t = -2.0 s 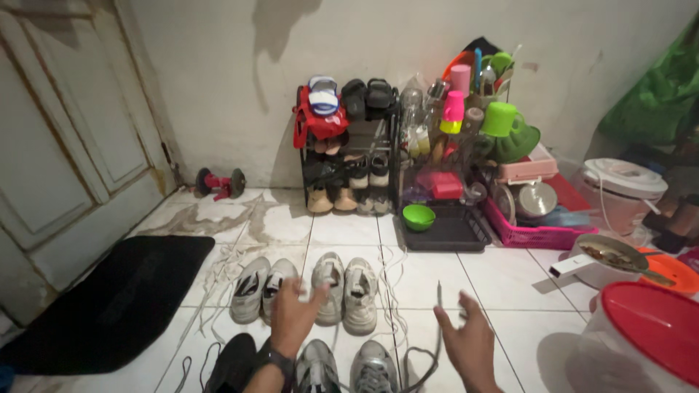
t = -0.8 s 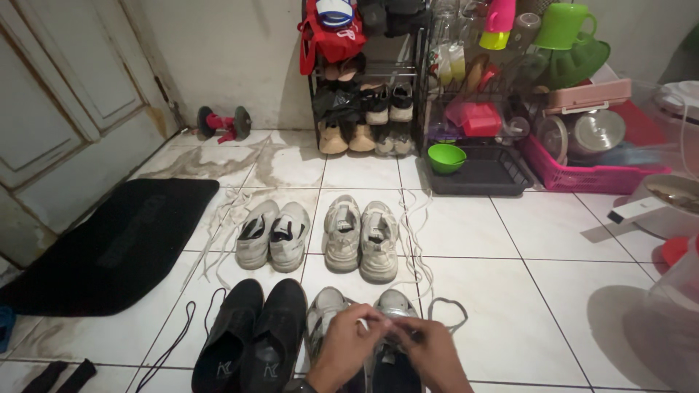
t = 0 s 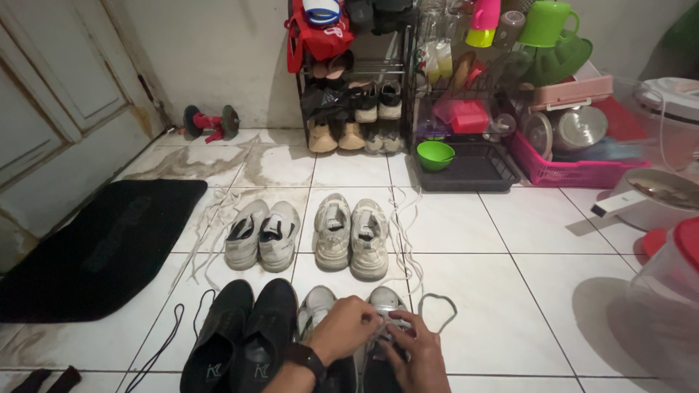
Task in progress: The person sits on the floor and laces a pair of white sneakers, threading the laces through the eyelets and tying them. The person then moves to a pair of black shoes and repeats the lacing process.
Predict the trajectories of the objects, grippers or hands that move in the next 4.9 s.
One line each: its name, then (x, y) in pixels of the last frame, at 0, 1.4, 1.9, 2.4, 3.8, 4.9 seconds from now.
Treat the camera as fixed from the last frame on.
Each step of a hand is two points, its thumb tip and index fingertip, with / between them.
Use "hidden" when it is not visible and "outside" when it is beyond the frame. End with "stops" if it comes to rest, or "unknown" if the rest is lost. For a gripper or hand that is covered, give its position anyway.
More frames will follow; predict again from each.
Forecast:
grey shoelace: (410, 322) (409, 326) (405, 325) (409, 323) (397, 324) (395, 326)
left hand: (381, 321)/(375, 329) (379, 328)/(365, 336) (373, 336)/(367, 337) (392, 318)/(388, 314) (373, 323)/(364, 326) (376, 322)/(367, 323)
right hand: (384, 348)/(387, 327) (401, 340)/(401, 344) (417, 329)/(407, 328) (406, 338)/(404, 317) (416, 336)/(410, 344) (420, 333)/(412, 340)

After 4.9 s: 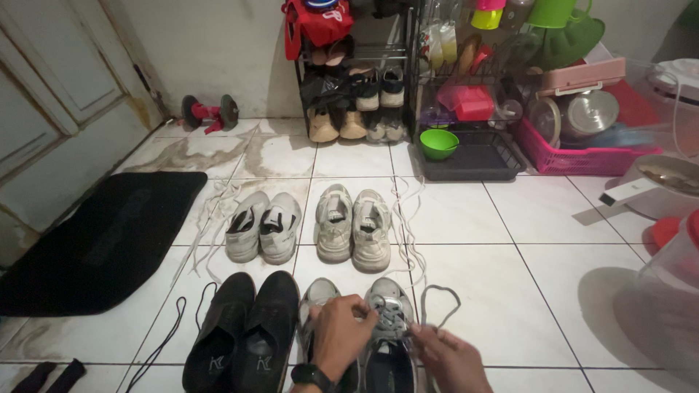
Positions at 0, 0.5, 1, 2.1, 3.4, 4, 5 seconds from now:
white and grey sneaker: (389, 343) (389, 343) (391, 345) (391, 361) (393, 351) (393, 353) (439, 346)
grey shoelace: (395, 318) (390, 312) (398, 310) (403, 321) (394, 316) (394, 318) (453, 317)
grey shoelace: hidden hidden outside outside outside outside (546, 387)
left hand: (376, 314)/(368, 316) (376, 302)/(373, 305) (389, 314)/(389, 307) (393, 326)/(390, 313) (377, 329)/(371, 302) (372, 332)/(371, 300) (428, 348)/(430, 316)
right hand: (421, 325)/(413, 331) (393, 328)/(394, 317) (400, 324)/(411, 310) (408, 320)/(405, 303) (408, 314)/(415, 308) (418, 315)/(420, 301) (528, 315)/(528, 323)

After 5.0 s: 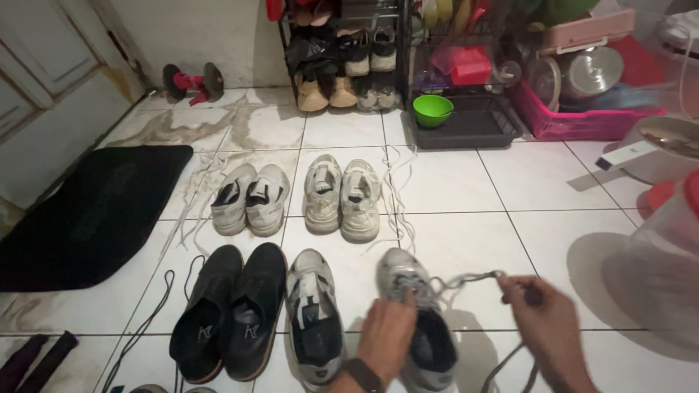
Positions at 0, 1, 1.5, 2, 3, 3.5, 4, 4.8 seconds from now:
white and grey sneaker: (418, 317) (459, 312) stops
white and grey sneaker: (313, 317) (313, 317) (313, 317) (313, 317) (301, 328) (308, 323) (317, 327) (317, 329)
grey shoelace: (431, 288) (459, 301) stops
grey shoelace: (511, 358) (366, 221) (217, 241) (218, 296) (189, 292) (289, 285) (323, 286) (319, 283)
left hand: (406, 320)/(408, 289) (263, 244)/(251, 262) (330, 241)/(326, 264) (239, 298)/(240, 295) (273, 286)/(268, 287) (292, 293)/(286, 280) (294, 294)/(299, 284) (295, 299)/(299, 291)
right hand: (505, 284)/(505, 292) (464, 226)/(472, 213) (348, 257)/(346, 252) (388, 285)/(366, 256) (292, 291)/(291, 286) (292, 273)/(297, 274) (310, 295)/(314, 289) (306, 297)/(310, 295)

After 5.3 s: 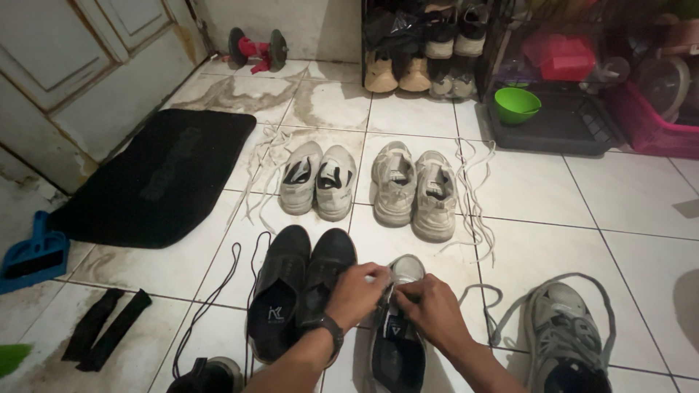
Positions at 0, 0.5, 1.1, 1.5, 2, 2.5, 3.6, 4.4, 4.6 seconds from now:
grey shoelace: (481, 299) (484, 299) (481, 298) (480, 294) (485, 295) (483, 296) (387, 273) (374, 277) (396, 287)
left hand: (384, 277)/(387, 277) (384, 287)/(391, 276) (387, 300)/(392, 286) (395, 293)/(389, 271) (393, 285)/(397, 277) (389, 280)/(394, 274) (353, 239)/(351, 243) (285, 231)/(291, 212) (373, 278)/(373, 270)
right hand: (396, 294)/(396, 292) (402, 297)/(404, 292) (394, 290)/(396, 292) (395, 292)/(396, 286) (402, 294)/(403, 287) (400, 293)/(405, 293) (398, 301)/(405, 294) (430, 274)/(429, 276) (462, 294)/(452, 288)

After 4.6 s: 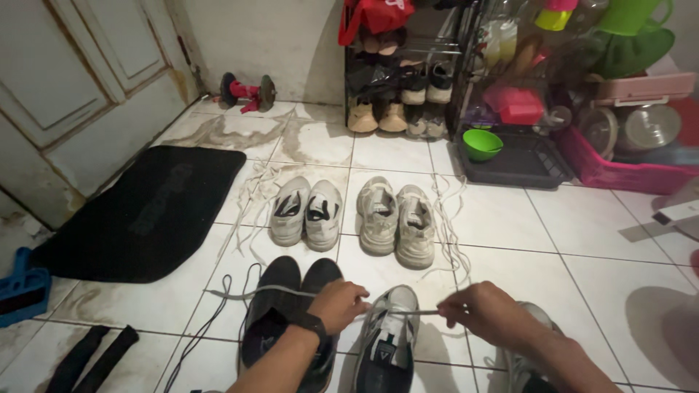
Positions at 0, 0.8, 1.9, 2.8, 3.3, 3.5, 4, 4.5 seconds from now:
grey shoelace: (388, 310) (442, 295) (445, 317) (443, 263) (457, 274) (444, 313) (412, 286) (340, 288)
left hand: (366, 303)/(366, 296) (433, 296)/(435, 304) (465, 293)/(464, 299) (378, 275)/(375, 277) (309, 294)/(299, 293) (357, 251)/(355, 245) (417, 255)/(421, 262) (265, 148)/(266, 141)
right hand: (446, 313)/(437, 308) (495, 288)/(483, 271) (482, 300)/(467, 313) (591, 234)/(568, 234) outside (598, 246)/(582, 240) (405, 285)/(404, 301) (416, 292)/(422, 290)

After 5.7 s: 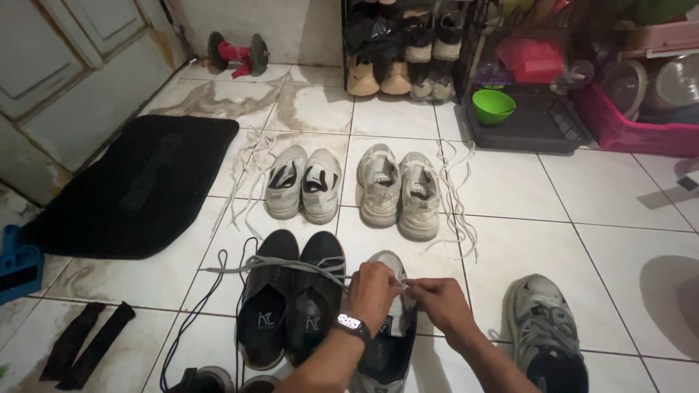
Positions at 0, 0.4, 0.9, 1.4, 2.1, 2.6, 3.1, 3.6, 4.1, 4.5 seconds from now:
white and grey sneaker: (388, 325) (390, 325) (387, 316) (387, 307) (384, 309) (384, 314) (378, 313) (379, 314) (382, 309) (377, 314)
grey shoelace: (322, 271) (323, 272) (322, 271) (321, 269) (325, 271) (421, 273) (420, 285) (430, 276) (417, 281) (421, 269)
left hand: (399, 291)/(394, 288) (391, 285)/(391, 287) (395, 287)/(391, 290) (397, 286)/(392, 285) (403, 298)/(401, 267) (398, 292)/(395, 264) (399, 293)/(382, 243) (400, 300)/(381, 251) (367, 277)/(361, 247) (399, 303)/(377, 251)
right hand: (410, 288)/(403, 286) (410, 292)/(404, 289) (408, 289)/(402, 286) (407, 289)/(404, 286) (412, 275)/(409, 278) (639, 243)/(641, 246) (399, 282)/(398, 304) (511, 270)/(512, 270) (435, 277)/(428, 294) (416, 272)/(410, 276)

